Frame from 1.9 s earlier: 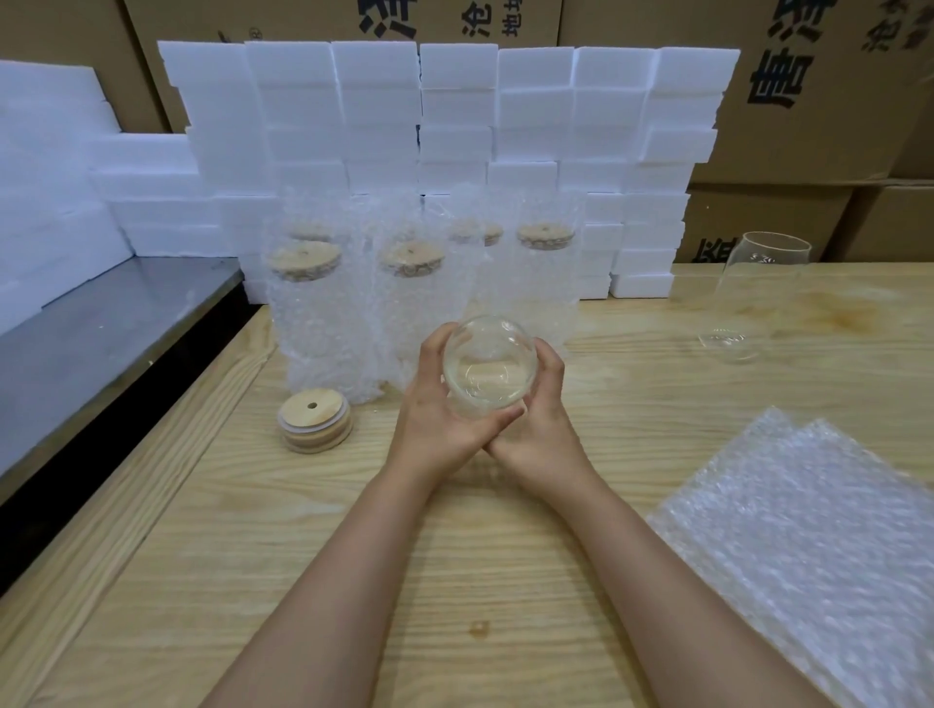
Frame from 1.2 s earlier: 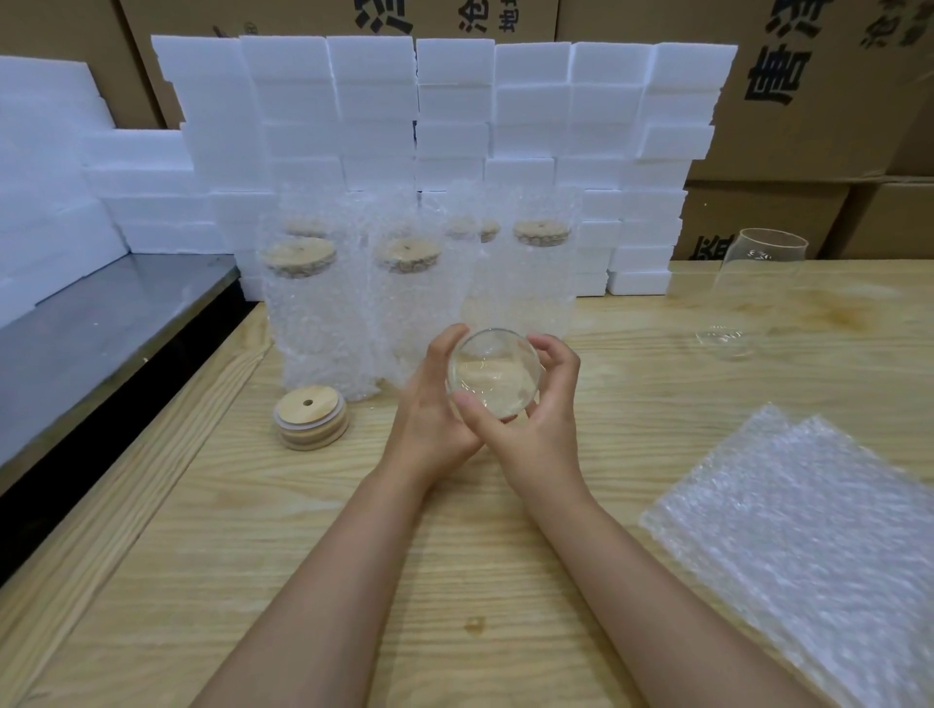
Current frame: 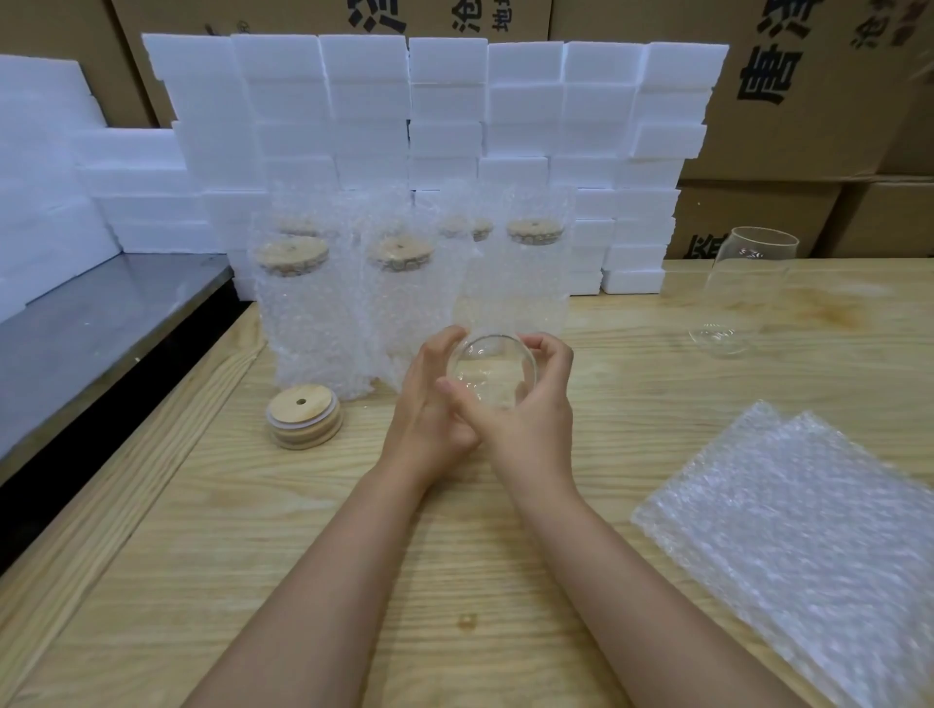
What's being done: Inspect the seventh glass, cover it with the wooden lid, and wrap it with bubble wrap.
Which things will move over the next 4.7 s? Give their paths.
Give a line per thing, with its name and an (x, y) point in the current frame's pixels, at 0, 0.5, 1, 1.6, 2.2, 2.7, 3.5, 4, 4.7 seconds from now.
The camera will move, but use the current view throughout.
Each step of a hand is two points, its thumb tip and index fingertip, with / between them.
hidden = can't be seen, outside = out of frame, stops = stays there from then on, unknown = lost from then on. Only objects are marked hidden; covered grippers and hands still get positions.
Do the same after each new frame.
clear drinking glass: (492, 374) (471, 361) (481, 367) (482, 373) (490, 359) (538, 343) (516, 378) stops
left hand: (490, 415)/(459, 334) (511, 393)/(451, 319) (508, 410)/(454, 324) (515, 408)/(461, 326) (524, 405)/(457, 307) (472, 348)/(471, 311) (492, 340)/(500, 351) (489, 340)/(483, 364) (504, 334)/(482, 354)
right hand: (435, 382)/(514, 337) (464, 393)/(496, 322) (506, 331)/(511, 334) (433, 363)/(499, 324) (478, 421)/(488, 302) (565, 298)/(541, 308) (574, 341)/(550, 329) (517, 375)/(533, 340) (518, 367)/(514, 333)

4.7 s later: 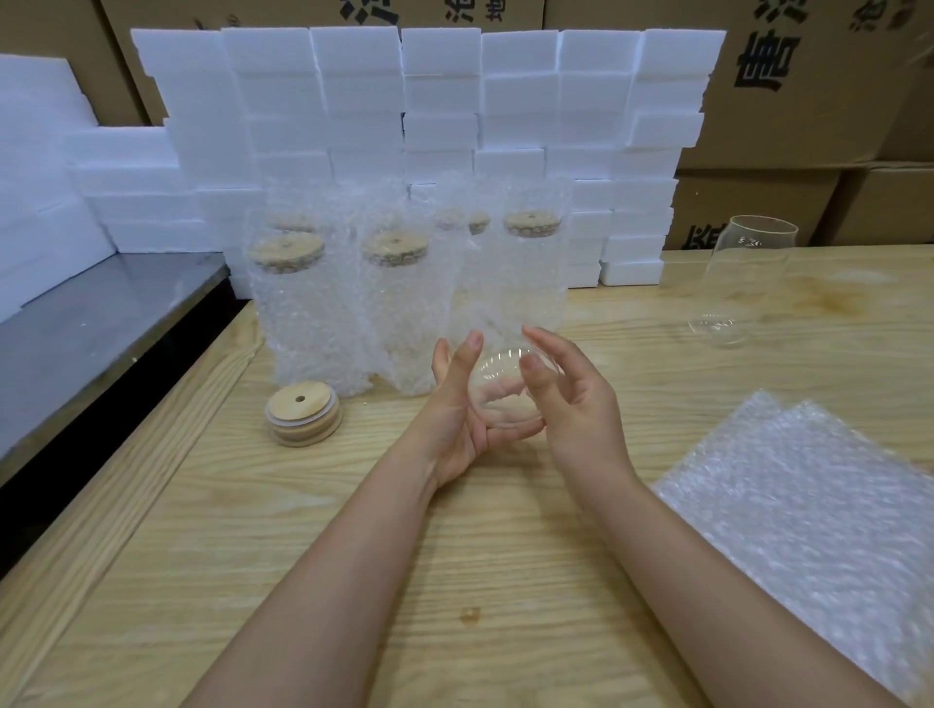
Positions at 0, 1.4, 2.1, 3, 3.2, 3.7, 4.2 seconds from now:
clear drinking glass: (512, 375) (524, 374) (530, 373) (525, 355) (535, 350) (526, 352) (535, 352)
left hand: (501, 328)/(481, 349) (495, 333)/(562, 361) (513, 335)/(473, 337) (494, 308)/(572, 348) (498, 303)/(570, 353) (505, 313)/(567, 347) (503, 300)/(554, 346)
right hand: (517, 359)/(512, 326) (564, 344)/(548, 323) (490, 375)/(544, 328) (531, 368)/(556, 300) (498, 404)/(565, 301) (493, 402)/(557, 303) (493, 397)/(566, 304)

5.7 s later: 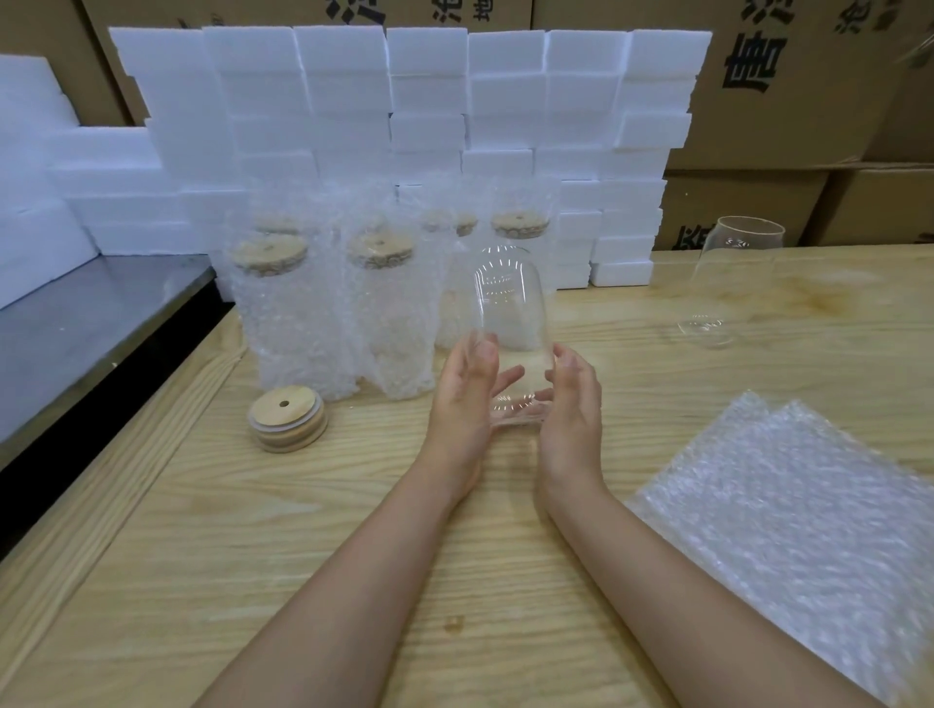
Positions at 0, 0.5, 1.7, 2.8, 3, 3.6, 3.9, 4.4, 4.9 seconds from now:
left hand: (492, 347)/(501, 331) (470, 337)/(480, 327) (462, 339)/(490, 337) (490, 331)/(480, 341) (456, 336)/(488, 339) (518, 356)/(485, 333) (482, 330)/(481, 334) (469, 340)/(500, 337) (480, 349)/(481, 333)
right hand: (561, 349)/(548, 337) (552, 353)/(544, 350) (564, 348)/(550, 335) (538, 352)/(549, 323) (549, 348)/(539, 332) (531, 346)/(556, 327) (512, 358)/(544, 328) (539, 347)/(517, 344) (505, 347)/(548, 316)

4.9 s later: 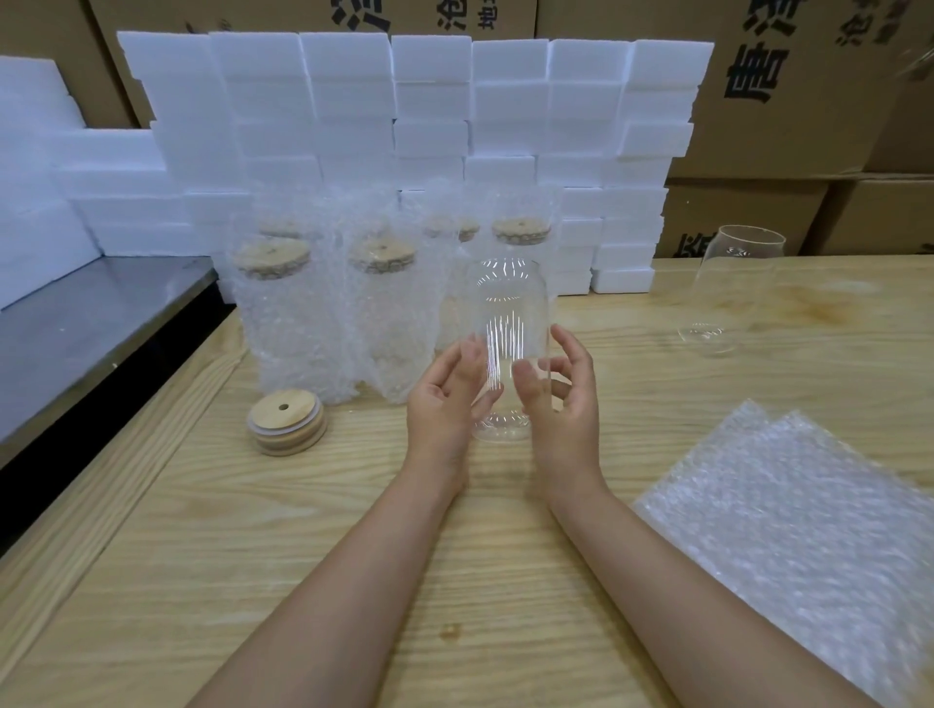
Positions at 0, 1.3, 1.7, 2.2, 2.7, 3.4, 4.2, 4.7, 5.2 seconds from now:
clear drinking glass: (506, 347) (512, 344) (513, 346) (502, 348) (507, 346) (526, 358) (533, 383) (525, 362) (514, 384)
left hand: (480, 355)/(481, 339) (497, 348)/(479, 332) (462, 348)/(482, 335) (493, 359)/(488, 350) (477, 354)/(472, 333) (547, 406)/(484, 318) (534, 409)/(503, 325) (550, 423)/(502, 331) (536, 413)/(487, 333)
right hand: (505, 354)/(548, 324) (506, 353)/(538, 343) (536, 342)/(514, 356) (536, 345)/(516, 352) (535, 357)/(523, 334) (582, 346)/(526, 338) (556, 362)/(534, 338) (588, 343)/(537, 328) (572, 348)/(530, 326)

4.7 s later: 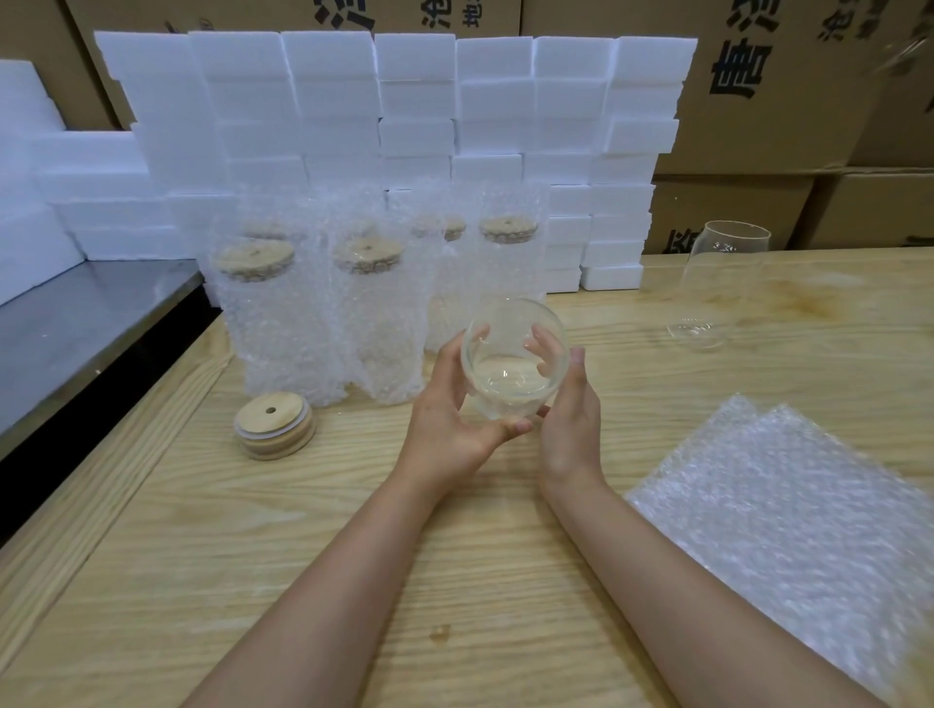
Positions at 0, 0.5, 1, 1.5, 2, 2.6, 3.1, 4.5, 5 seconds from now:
clear drinking glass: (512, 361) (501, 383) (489, 377) (515, 364) (516, 384) (527, 370) (508, 375) hidden hidden
left hand: (538, 421)/(489, 330) (524, 411)/(474, 332) (539, 418)/(489, 326) (544, 421)/(483, 316) (516, 408)/(493, 326) (543, 422)/(491, 310) (530, 420)/(483, 333) unknown
right hand: (574, 341)/(523, 326) (558, 346)/(516, 324) (556, 348)/(521, 316) (575, 344)/(526, 330) (548, 360)/(528, 330) (554, 357)/(526, 334) (562, 343)/(522, 327) (249, 414)/(232, 369) (274, 414)/(268, 411)

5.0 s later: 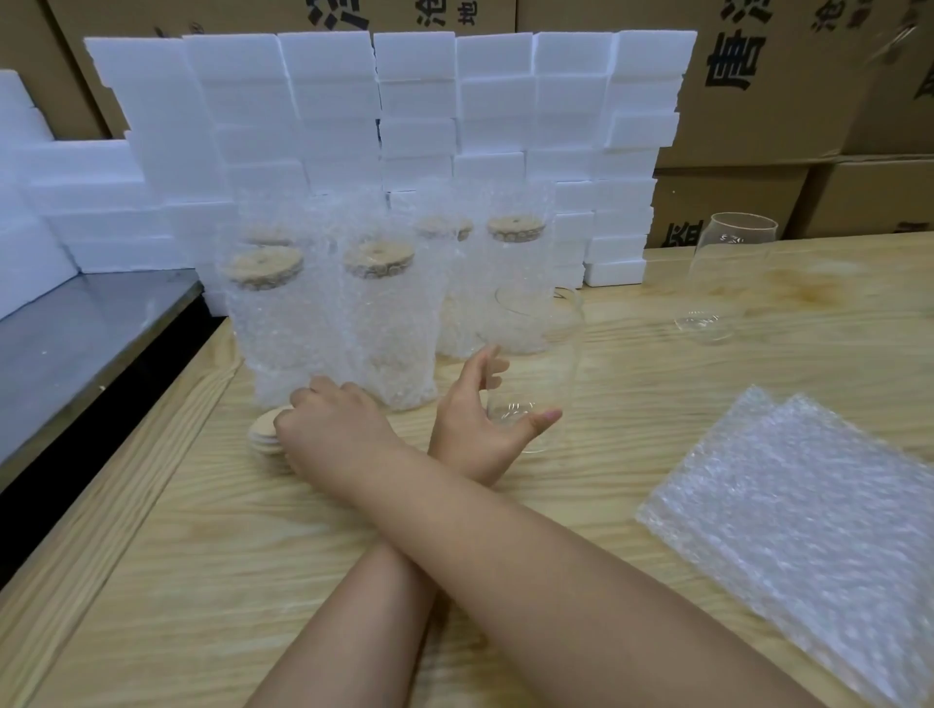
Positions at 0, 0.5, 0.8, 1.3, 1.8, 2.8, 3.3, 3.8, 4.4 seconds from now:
clear drinking glass: hidden (511, 381) (534, 373) (528, 371) (524, 359) (522, 351) stops
round wooden lid: (287, 422) (457, 272) (538, 277) (529, 294) (525, 284) stops
bubble wrap pouch: (798, 524) (798, 524) (798, 524) (798, 524) (798, 524) (645, 389) (601, 449) (597, 448) (591, 450)
right hand: (288, 425)/(281, 421) (446, 233)/(449, 205) (544, 236)/(540, 244) (541, 268)/(511, 267) (626, 265)/(616, 284) (651, 365)/(624, 359) (604, 419)/(570, 389) (580, 420)/(559, 384) (574, 429)/(566, 409)

